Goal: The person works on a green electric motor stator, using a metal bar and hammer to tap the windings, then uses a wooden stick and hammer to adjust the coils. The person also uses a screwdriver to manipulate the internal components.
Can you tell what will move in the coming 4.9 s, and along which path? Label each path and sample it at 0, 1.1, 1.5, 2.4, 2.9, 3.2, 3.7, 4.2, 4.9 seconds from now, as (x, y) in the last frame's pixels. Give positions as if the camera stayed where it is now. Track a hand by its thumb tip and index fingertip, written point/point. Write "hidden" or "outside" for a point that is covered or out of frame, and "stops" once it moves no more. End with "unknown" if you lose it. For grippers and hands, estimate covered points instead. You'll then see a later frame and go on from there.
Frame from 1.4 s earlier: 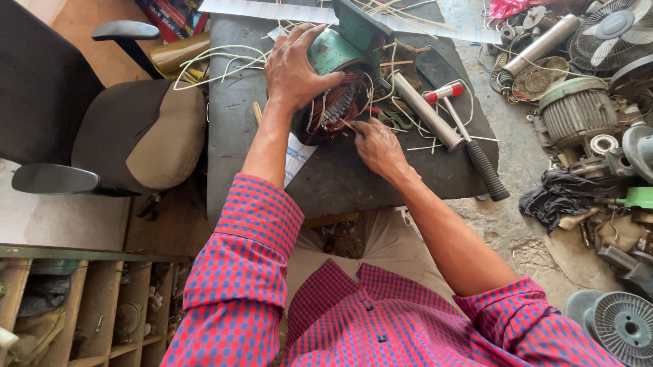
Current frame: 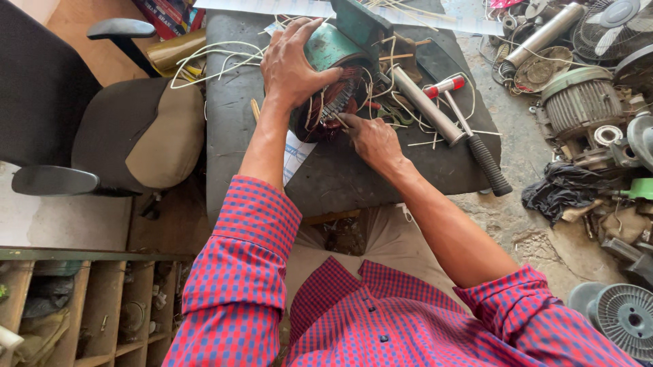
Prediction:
thin wooden stick: (342, 120) (335, 116) (337, 117) (332, 115) (331, 117) (331, 112) (334, 118) (333, 115) (347, 115)
left hand: (337, 73)/(318, 20) (340, 74)/(322, 16) (340, 72)/(322, 11) (334, 73)/(315, 9) (336, 76)/(314, 3) (334, 75)/(311, 6) stops
right hand: (350, 128)/(340, 115) (351, 131)/(338, 113) (354, 135)/(343, 117) (348, 132)/(337, 116) (344, 131)/(334, 115) (344, 127)/(338, 116) (341, 125)/(334, 113) (339, 124)/(334, 111) (363, 117)/(359, 111)

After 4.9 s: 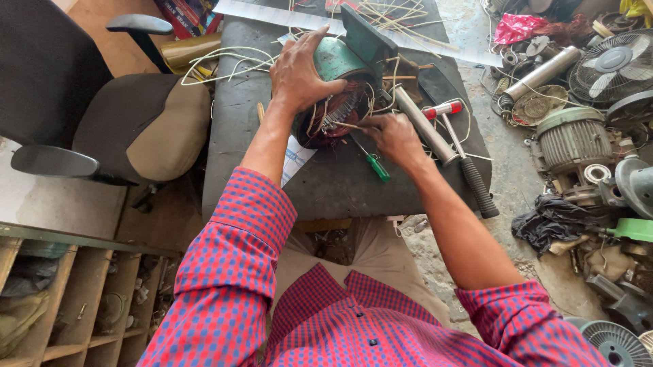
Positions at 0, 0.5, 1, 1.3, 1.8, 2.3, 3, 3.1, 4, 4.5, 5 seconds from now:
left hand: (341, 85)/(324, 24) (341, 86)/(324, 24) (340, 86)/(323, 25) (340, 86)/(323, 25) (340, 85)/(324, 24) (342, 84)/(326, 21) (344, 83)/(328, 19) (344, 83)/(327, 19) (345, 82)/(328, 18) (347, 77)/(321, 9) (335, 79)/(311, 8)
right hand: (363, 129)/(360, 123) (370, 135)/(362, 125) (368, 147)/(354, 129) (359, 155)/(348, 127) (360, 153)/(349, 127) (357, 154)/(348, 126) (356, 151)/(345, 117) (357, 148)/(345, 117) (357, 133)/(360, 142) (348, 125)/(355, 127) (347, 126)/(352, 131)

